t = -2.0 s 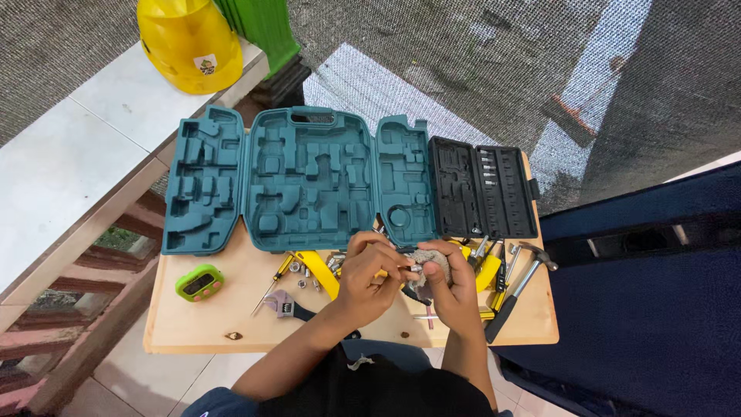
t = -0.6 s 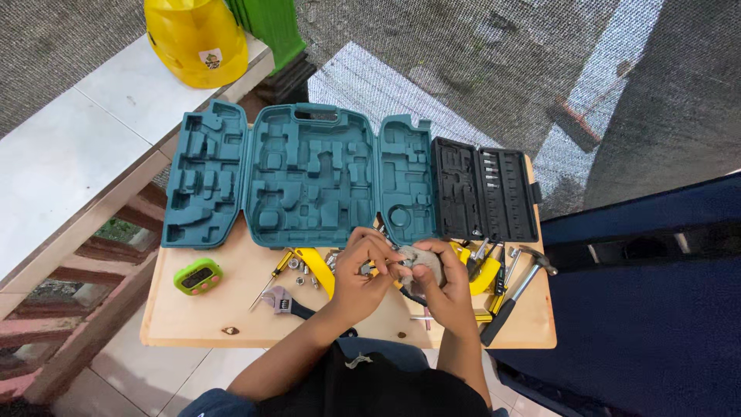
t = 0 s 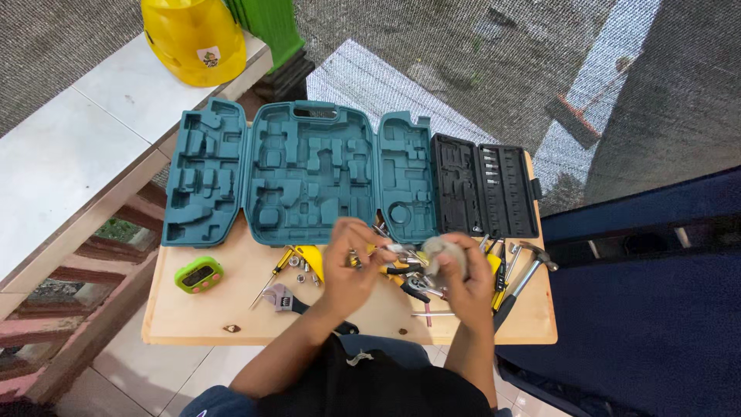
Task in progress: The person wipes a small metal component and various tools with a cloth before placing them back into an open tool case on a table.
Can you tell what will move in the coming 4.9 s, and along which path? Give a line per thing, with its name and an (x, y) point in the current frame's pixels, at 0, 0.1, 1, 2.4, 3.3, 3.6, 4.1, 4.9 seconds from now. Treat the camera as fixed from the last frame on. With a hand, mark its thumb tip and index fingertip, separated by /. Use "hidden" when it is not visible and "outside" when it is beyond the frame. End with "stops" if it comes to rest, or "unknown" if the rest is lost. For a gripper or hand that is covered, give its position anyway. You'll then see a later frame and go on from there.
gray wiping cloth: (445, 257) (462, 256) (431, 270) (418, 265) (412, 257) (420, 263) (446, 256) (429, 264)
small chrome socket: (394, 248) (385, 242) (409, 263) (408, 259) (402, 258) (380, 235) (373, 231) (412, 257)
left hand: (391, 251)/(365, 259) (381, 245)/(355, 252) (388, 261)/(381, 270) (407, 262)/(377, 266) (403, 263)/(377, 267) (375, 234)/(358, 244) (367, 226)/(368, 218) (402, 255)/(408, 240)
right hand: (439, 257)/(442, 242) (457, 252)/(462, 238) (421, 270)/(424, 253) (415, 264)/(410, 242) (416, 261)/(412, 238) (410, 259)/(411, 241) (443, 252)/(447, 235) (423, 264)/(427, 245)

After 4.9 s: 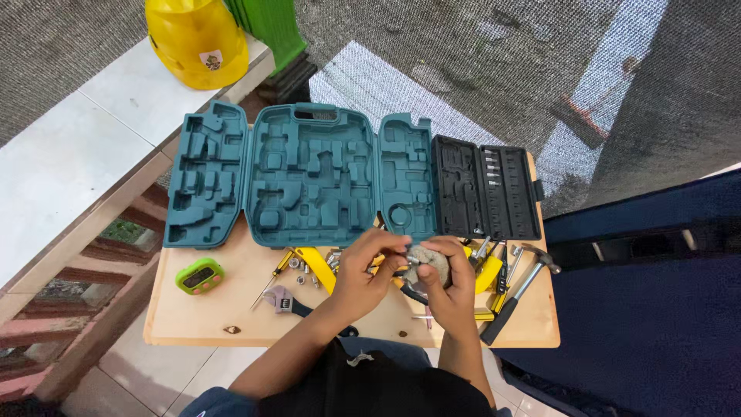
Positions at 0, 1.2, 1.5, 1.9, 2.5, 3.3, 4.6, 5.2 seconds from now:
small chrome socket: (410, 258) (400, 248) (397, 239) (411, 261) (418, 261) stops
left hand: (401, 257)/(407, 242) (386, 246)/(378, 255) (381, 241)/(375, 251) (396, 255)/(388, 258) (412, 258)/(407, 264) (411, 268)/(403, 262) (410, 265)/(404, 258) (409, 260)/(405, 255)
right hand: (421, 265)/(426, 247) (409, 263)/(415, 246) (418, 270)/(419, 257) (445, 258)/(433, 235) (432, 255)/(432, 245) (420, 256)/(420, 245) (419, 254)/(420, 241) (429, 256)/(431, 242)

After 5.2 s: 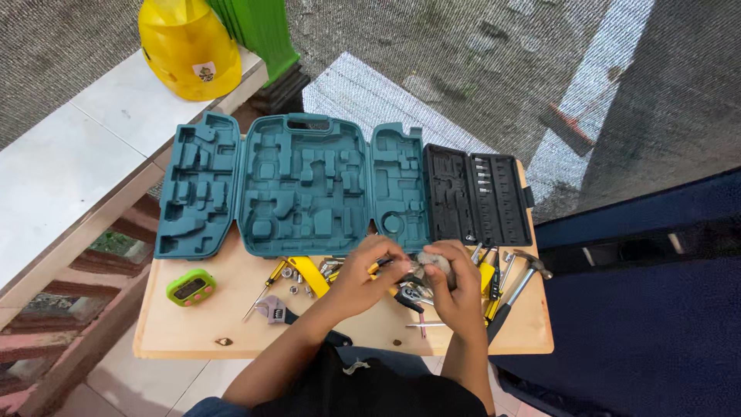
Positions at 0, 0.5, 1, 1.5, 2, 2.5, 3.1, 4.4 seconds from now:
gray wiping cloth: (434, 265) (428, 271) (430, 274) (431, 271) (424, 275) (426, 277) (435, 280) (456, 265)
small chrome socket: (415, 265) (411, 264) (411, 266) (412, 263) (407, 267) (411, 278) (416, 276) (401, 243)
left hand: (406, 267)/(402, 262) (405, 272)/(404, 271) (404, 279)/(406, 274) (406, 272)/(400, 265) (403, 268)/(404, 283) (414, 290)/(407, 289) (414, 286)/(410, 277) (398, 260)/(402, 241)
right hand: (425, 263)/(427, 249) (418, 268)/(422, 253) (422, 269)/(421, 257) (418, 266)/(422, 251) (413, 272)/(415, 256) (418, 273)/(417, 259) (434, 271)/(426, 258) (457, 259)/(458, 243)

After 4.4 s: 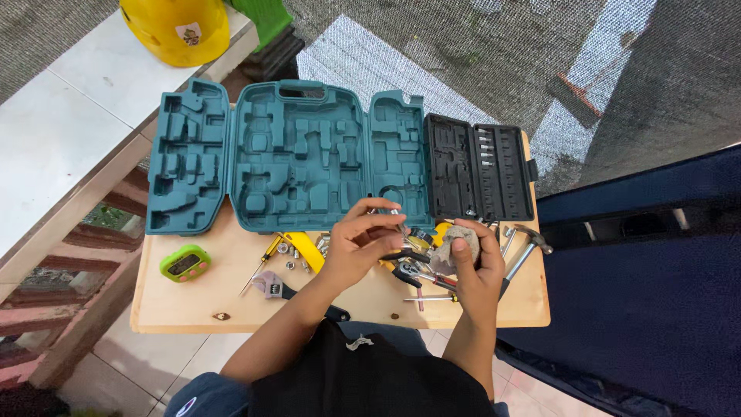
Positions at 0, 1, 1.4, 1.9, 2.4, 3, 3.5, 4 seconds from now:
gray wiping cloth: (456, 247) (430, 248) (432, 244) (420, 231) (455, 236) (428, 245) (484, 249) (438, 253)
small chrome socket: (399, 224) (413, 241) (410, 239) (406, 229) (387, 221) (407, 231) (377, 214) (426, 235)
left hand: (396, 242)/(400, 222) (412, 248)/(406, 238) (417, 248)/(406, 232) (409, 234)/(396, 229) (390, 229)/(382, 219) (405, 247)/(408, 241) (368, 222)/(365, 218) (401, 246)/(407, 242)
right hand: (458, 240)/(459, 224) (422, 245)/(421, 231) (427, 243)/(427, 229) (427, 235)/(417, 217) (467, 224)/(462, 212) (424, 237)/(422, 229) (502, 234)/(502, 231) (422, 244)/(426, 234)

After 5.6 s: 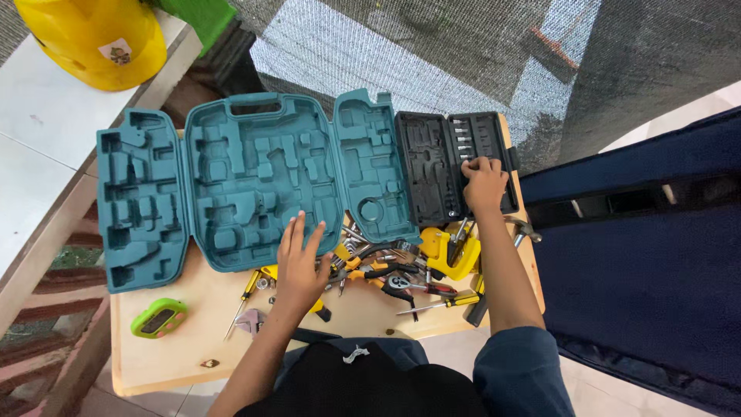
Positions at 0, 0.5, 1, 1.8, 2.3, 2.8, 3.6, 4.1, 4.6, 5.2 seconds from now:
gray wiping cloth: hidden hidden (470, 188) (434, 240) (421, 257) (393, 263) hidden hidden (374, 270) (414, 245)
small chrome socket: hidden hidden hidden hidden hidden hidden hidden hidden (352, 272) (391, 253)
left hand: (328, 253)/(322, 223) (325, 257)/(318, 227) (322, 258)/(315, 227) (314, 273)/(309, 240) (303, 289)/(291, 255) (299, 299)/(302, 274) (256, 304)/(259, 275) (276, 303)/(276, 275) (339, 275)/(337, 253) (384, 254)/(379, 247)
right hand: (471, 180)/(462, 166) (470, 173)/(469, 152) (465, 177)/(473, 151) (431, 237)/(429, 210) (422, 264)/(402, 250) (393, 273)/(373, 263) (364, 290)/(350, 283) (357, 295)/(353, 288) (360, 274)/(357, 271) (399, 258)/(400, 253)

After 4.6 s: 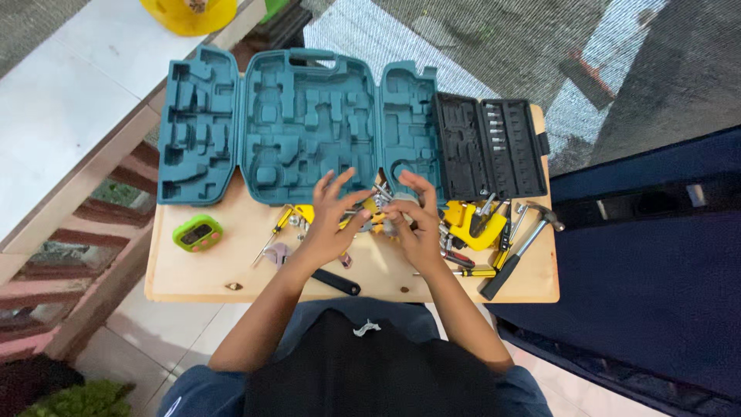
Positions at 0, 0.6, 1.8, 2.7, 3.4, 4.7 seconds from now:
gray wiping cloth: (402, 211) (444, 186) (482, 185) (531, 184) (510, 199) (478, 204)
small chrome socket: (381, 210) (421, 192) (467, 179) (485, 192) (476, 198) (461, 199)
left hand: (367, 215)/(369, 194) (415, 192)/(411, 187) (460, 183)/(460, 174) (469, 197)/(478, 185) (461, 201)/(471, 192) (458, 204)/(455, 193)
right hand: (388, 212)/(385, 210) (429, 196)/(430, 192) (479, 183)/(473, 163) (547, 189)/(547, 173) (527, 203)/(514, 175) (472, 200)/(464, 187)

